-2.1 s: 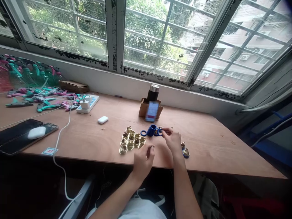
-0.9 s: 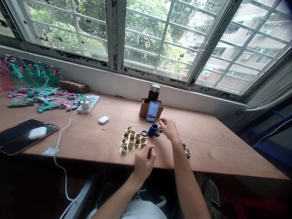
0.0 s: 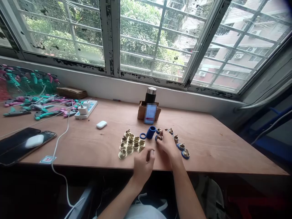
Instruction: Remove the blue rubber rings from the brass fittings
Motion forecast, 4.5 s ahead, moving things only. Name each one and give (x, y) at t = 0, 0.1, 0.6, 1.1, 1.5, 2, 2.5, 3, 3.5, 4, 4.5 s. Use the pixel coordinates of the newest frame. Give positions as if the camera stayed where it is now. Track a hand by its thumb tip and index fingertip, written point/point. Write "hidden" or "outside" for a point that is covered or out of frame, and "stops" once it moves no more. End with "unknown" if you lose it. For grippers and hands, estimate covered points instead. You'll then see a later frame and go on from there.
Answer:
brass fitting: (159, 137) (161, 138) (155, 147) (154, 147) (155, 150) hidden hidden hidden hidden hidden (155, 148)
blue rubber ring: (158, 139) (159, 139) (158, 145) (156, 146) (158, 150) (157, 151) (156, 152) (157, 151) (157, 151) (156, 150) (157, 148)
left hand: (152, 151)/(154, 153) (152, 151)/(155, 152) (160, 152)/(158, 144) (156, 150)/(157, 141) (157, 154)/(161, 144) (159, 156)/(159, 147) (157, 155)/(162, 148) (158, 155)/(162, 153) (156, 155)/(160, 149) (156, 154)/(160, 150) (159, 151)/(161, 147)
right hand: (160, 139)/(160, 136) (160, 140)/(161, 137) (155, 151)/(157, 143) (158, 151)/(157, 144) (160, 148)/(158, 146) (155, 152)/(154, 150) (157, 149)/(156, 146) (159, 147)/(157, 146) (155, 151)/(154, 147) (156, 152)/(155, 146) (159, 151)/(159, 145)

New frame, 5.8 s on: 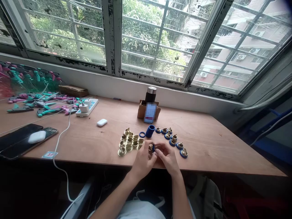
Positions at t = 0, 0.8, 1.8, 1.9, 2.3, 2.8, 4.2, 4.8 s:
brass fitting: (151, 148) (153, 148) (154, 149) (155, 148) (155, 146) (156, 147) (157, 149) (151, 142)
blue rubber ring: (154, 148) (155, 148) (152, 148) (152, 148) (153, 146) (154, 150) (151, 147) (155, 156)
left hand: (155, 152)/(155, 144) (155, 152)/(158, 145) (153, 151)/(159, 146) (154, 150)/(158, 144) (156, 150)/(156, 144) (155, 155)/(156, 146) (155, 150)/(153, 142) (159, 159)/(157, 150)
right hand: (156, 149)/(155, 145) (156, 151)/(157, 147) (154, 154)/(155, 150) (155, 152)/(156, 149) (156, 150)/(157, 144) (156, 148)/(155, 144) (155, 153)/(156, 144) (151, 142)/(153, 140)

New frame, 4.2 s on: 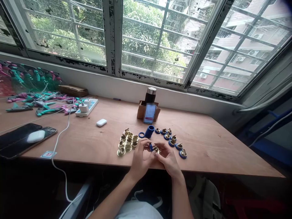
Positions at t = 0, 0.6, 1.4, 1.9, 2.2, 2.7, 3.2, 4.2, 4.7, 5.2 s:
brass fitting: (156, 150) (151, 142) (147, 146) stops
blue rubber ring: (151, 147) (154, 156) (155, 158) (154, 154) (143, 146) (148, 144) (152, 127) stops
left hand: (154, 151)/(152, 143) (158, 160)/(157, 151) (158, 161)/(158, 152) (158, 158)/(156, 148) (147, 150)/(138, 144) (150, 148)/(145, 139) (147, 148)/(145, 143) (151, 152)/(155, 150) (150, 151)/(152, 148) (151, 152)/(152, 147)
right hand: (155, 154)/(155, 145) (151, 143)/(153, 141) (149, 151)/(146, 142) (148, 151)/(146, 141) (146, 147)/(146, 140) (151, 144)/(151, 140) (155, 124)/(153, 123) (168, 129)/(168, 125) (158, 130)/(159, 129) (157, 132)/(156, 127)

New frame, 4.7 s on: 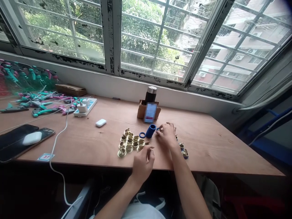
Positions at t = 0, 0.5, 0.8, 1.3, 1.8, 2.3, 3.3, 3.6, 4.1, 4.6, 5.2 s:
brass fitting: (158, 130) (158, 129) (158, 132) (154, 149) (157, 148) (157, 148) (155, 148) (156, 149) (157, 148) (158, 148) (154, 149)
blue rubber ring: (158, 131) (157, 131) (157, 133) (154, 148) stops
left hand: (151, 152)/(154, 148) (152, 152)/(154, 148) (153, 152)/(155, 148) (155, 151)/(155, 141) (155, 151)/(158, 141) (156, 154)/(159, 142) (155, 154)/(160, 147) stops
right hand: (159, 130)/(159, 129) (158, 132)/(157, 127) (159, 130)/(158, 132) (158, 150)/(156, 151) (157, 149)/(155, 150) (156, 150)/(155, 148) (154, 151)/(153, 154) (155, 150)/(155, 154) (155, 151)/(155, 153) (156, 151)/(156, 154) (153, 157)/(156, 157)

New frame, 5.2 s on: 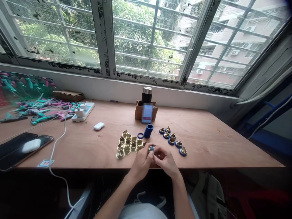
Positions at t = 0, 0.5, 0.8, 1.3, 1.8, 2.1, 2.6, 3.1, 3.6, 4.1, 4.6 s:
brass fitting: (151, 148) (152, 149) (150, 149) (151, 148) (153, 149) (153, 149) (154, 148) (157, 146) (158, 145) (151, 149) (146, 152)
blue rubber ring: (152, 148) (150, 149) (152, 148) (152, 148) (151, 148) (151, 149) (152, 149) (150, 147) (157, 162) (153, 167) (152, 169)
left hand: (154, 150)/(158, 145) (152, 153)/(155, 149) (153, 154)/(155, 145) (154, 150)/(155, 143) (152, 151)/(157, 146) (153, 151)/(157, 147) (153, 154)/(156, 144) (153, 151)/(152, 143) (162, 163)/(162, 157) (158, 173)/(158, 163) (156, 176)/(157, 164)
right hand: (151, 157)/(154, 156) (152, 154)/(153, 156) (153, 150)/(153, 151) (152, 154)/(153, 153) (151, 155)/(154, 155) (151, 156)/(154, 155) (155, 150)/(153, 152) (159, 148)/(160, 151) (157, 148)/(158, 138) (149, 152)/(151, 146) (147, 155)/(146, 149)

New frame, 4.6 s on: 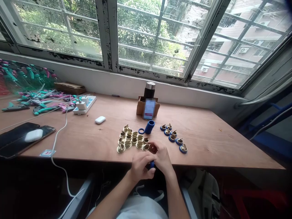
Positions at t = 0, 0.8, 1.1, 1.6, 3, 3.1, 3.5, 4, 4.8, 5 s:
blue rubber ring: (152, 164) (152, 164) (152, 164) (153, 163) (153, 121) stops
left hand: (155, 171)/(157, 160) (156, 170)/(158, 160) (156, 170)/(158, 160) (157, 170)/(158, 159) (148, 147)/(146, 143) stops
right hand: (147, 150)/(146, 145) (150, 151)/(148, 140) (146, 151)/(147, 134) (147, 151)/(146, 135) (155, 119)/(154, 120) (155, 120)/(154, 120) (154, 120)/(152, 119) (166, 119)/(165, 118) (167, 130)/(165, 127) (166, 127)/(166, 125)

